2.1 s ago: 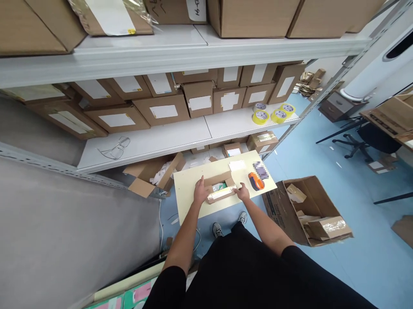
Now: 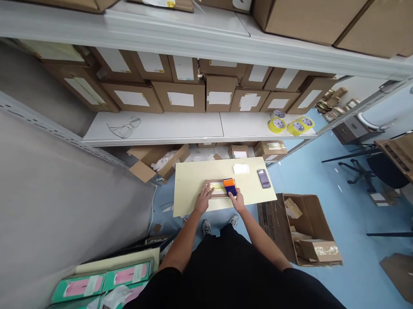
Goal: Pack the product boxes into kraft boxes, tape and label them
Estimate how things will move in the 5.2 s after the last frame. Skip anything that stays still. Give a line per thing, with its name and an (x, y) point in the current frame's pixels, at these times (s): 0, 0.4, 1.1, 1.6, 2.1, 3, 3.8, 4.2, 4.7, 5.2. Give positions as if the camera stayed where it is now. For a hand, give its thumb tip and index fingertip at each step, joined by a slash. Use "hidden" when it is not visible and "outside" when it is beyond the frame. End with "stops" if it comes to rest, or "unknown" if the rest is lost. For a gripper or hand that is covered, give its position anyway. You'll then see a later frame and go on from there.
orange and blue tape dispenser: (230, 187) (232, 192) (233, 201) (232, 203) (233, 200) (228, 204) (246, 199) (277, 177) (294, 176) (299, 177)
used-up whitish tape roll: hidden hidden (232, 194) (231, 196) (232, 189) (224, 191) (240, 192) (251, 172) (263, 120) (272, 107)
left hand: (206, 202)/(214, 188) (212, 190)/(216, 183) (231, 202)/(230, 203) (230, 204)/(232, 204) (229, 200)/(230, 194) (219, 192)/(217, 189) (243, 185)/(242, 184) (254, 161)/(250, 162) (267, 122)/(261, 121) (277, 108)/(274, 109)
right hand: (230, 192)/(232, 192) (231, 197)/(231, 194) (231, 206)/(230, 202) (234, 207)/(230, 204) (234, 199)/(230, 198) (223, 207)/(226, 201) (242, 209)/(245, 190) (271, 184)/(276, 172) (291, 182)/(294, 170) (296, 182)/(298, 171)

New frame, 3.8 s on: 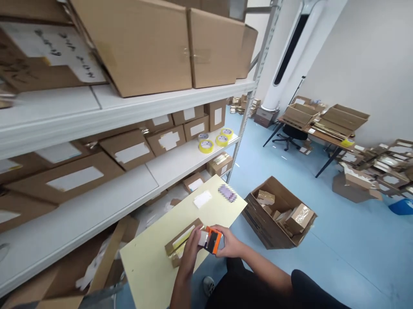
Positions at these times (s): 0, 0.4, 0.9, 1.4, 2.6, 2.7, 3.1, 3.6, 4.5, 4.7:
orange and blue tape dispenser: (212, 240) (231, 193) (244, 181) (248, 179) (231, 169) (230, 169) (227, 170) (206, 195) (189, 249) (194, 245)
used-up whitish tape roll: (203, 239) (203, 208) (192, 151) (194, 136) (203, 134) stops
yellow tape roll: (206, 146) (206, 146) (206, 146) (206, 146) (207, 151) (207, 152) (206, 172) (198, 218) (173, 287) (176, 292)
left hand: (200, 231)/(203, 226) (199, 197)/(200, 197) (197, 150)/(191, 152) (199, 135)/(197, 137) (207, 160)/(206, 154) (207, 161)/(206, 155) (206, 178)/(201, 172) (199, 225)/(195, 212) (184, 289)/(173, 274) (186, 289)/(177, 270)
right hand: (214, 256)/(206, 233) (229, 203)/(227, 190) (244, 188)/(241, 177) (248, 186)/(244, 175) (233, 175)/(228, 159) (233, 175)/(227, 159) (229, 178)/(226, 167) (208, 206)/(201, 192) (189, 288)/(186, 246) (187, 284)/(188, 244)

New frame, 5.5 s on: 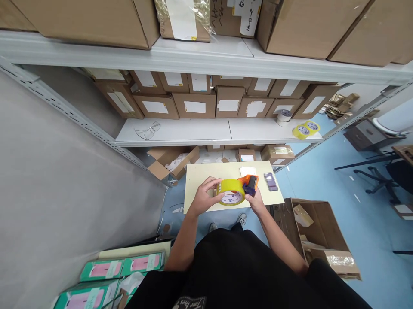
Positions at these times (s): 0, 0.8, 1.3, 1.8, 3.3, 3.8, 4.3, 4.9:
orange and blue tape dispenser: (249, 185) (244, 184) (242, 189) (238, 187) (239, 193) (241, 199) stops
yellow tape roll: (230, 192) (226, 190) (224, 192) (222, 190) (224, 188) (227, 186) (227, 182) (227, 182)
left hand: (224, 193)/(224, 180) (225, 195)/(227, 176) (225, 197)/(227, 180) (221, 195)/(223, 183) (226, 194)/(223, 178) (228, 194)/(221, 173) (229, 192)/(230, 186) (225, 191)/(223, 180)
right hand: (244, 196)/(242, 180) (239, 195)/(242, 179) (236, 202)/(239, 185) (233, 199)/(236, 182) (231, 206)/(237, 190) (229, 204)/(233, 186) (230, 201)/(234, 186) (230, 199)/(235, 186)

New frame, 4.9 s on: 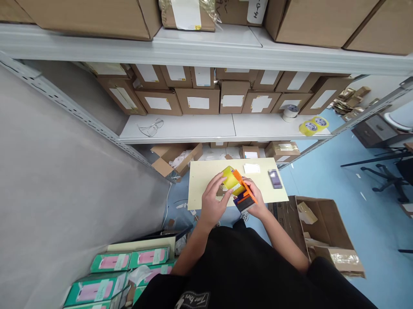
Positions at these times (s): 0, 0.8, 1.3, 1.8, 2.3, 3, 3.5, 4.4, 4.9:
orange and blue tape dispenser: (243, 196) (246, 199) (247, 201) (247, 201) (246, 203) (247, 206) stops
yellow tape roll: (232, 180) (236, 179) (238, 180) (237, 181) (238, 181) (241, 183) stops
left hand: (230, 189)/(228, 178) (233, 190)/(230, 182) (233, 191)/(233, 190) (233, 192)/(232, 187) (232, 194)/(230, 187) (236, 198)/(233, 196) (233, 202)/(233, 203) (228, 200)/(228, 196) (223, 195)/(227, 196)
right hand: (235, 198)/(240, 184) (235, 195)/(245, 187) (238, 197)/(245, 188) (236, 198)/(242, 189) (243, 197)/(247, 192) (243, 200)/(248, 196) (241, 203)/(246, 199) (240, 204)/(246, 199) (238, 202)/(244, 198)

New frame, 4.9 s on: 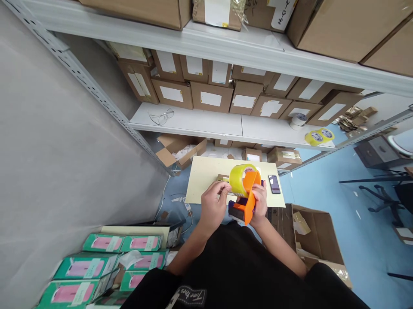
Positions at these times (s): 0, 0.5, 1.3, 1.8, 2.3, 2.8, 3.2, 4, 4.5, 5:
orange and blue tape dispenser: (247, 203) (250, 201) (247, 201) (247, 201) (247, 200) (246, 197) (248, 189) (248, 196) (248, 202) (245, 200)
left hand: (228, 186)/(231, 189) (233, 188)/(236, 187) (235, 186)/(235, 188) (234, 187)/(233, 186) (231, 187)/(231, 186) (227, 184)/(230, 187) (228, 185)/(230, 190) (234, 185)/(232, 168) (227, 181)/(230, 183) (223, 182)/(226, 186)
right hand: (240, 197)/(247, 193) (241, 196)/(251, 193) (242, 194)/(250, 191) (239, 194)/(249, 191) (238, 194)/(249, 190) (241, 192)/(246, 187) (241, 190)/(249, 181) unknown

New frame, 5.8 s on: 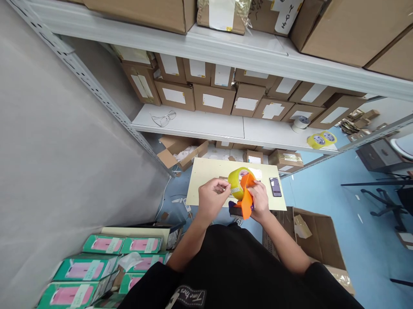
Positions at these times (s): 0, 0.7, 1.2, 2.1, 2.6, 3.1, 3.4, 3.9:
orange and blue tape dispenser: (245, 201) (244, 200) (242, 199) (237, 195) (242, 199) (250, 191) (242, 185) (240, 186)
yellow tape roll: (240, 183) (237, 185) (236, 185) (231, 189) (242, 207) (250, 195) hidden hidden
left hand: (229, 186)/(227, 185) (229, 190)/(225, 193) (231, 188)/(225, 188) (226, 180)/(226, 182) (221, 180)/(220, 181) (210, 175)/(210, 175) (207, 178)/(207, 179) (213, 180)/(210, 183)
right hand: (240, 198)/(243, 191) (239, 199)/(243, 191) (239, 198)/(240, 189) (231, 208)/(236, 191) (240, 200)/(241, 201) (248, 192)/(254, 195) (240, 186)/(245, 188) (238, 186)/(244, 188)

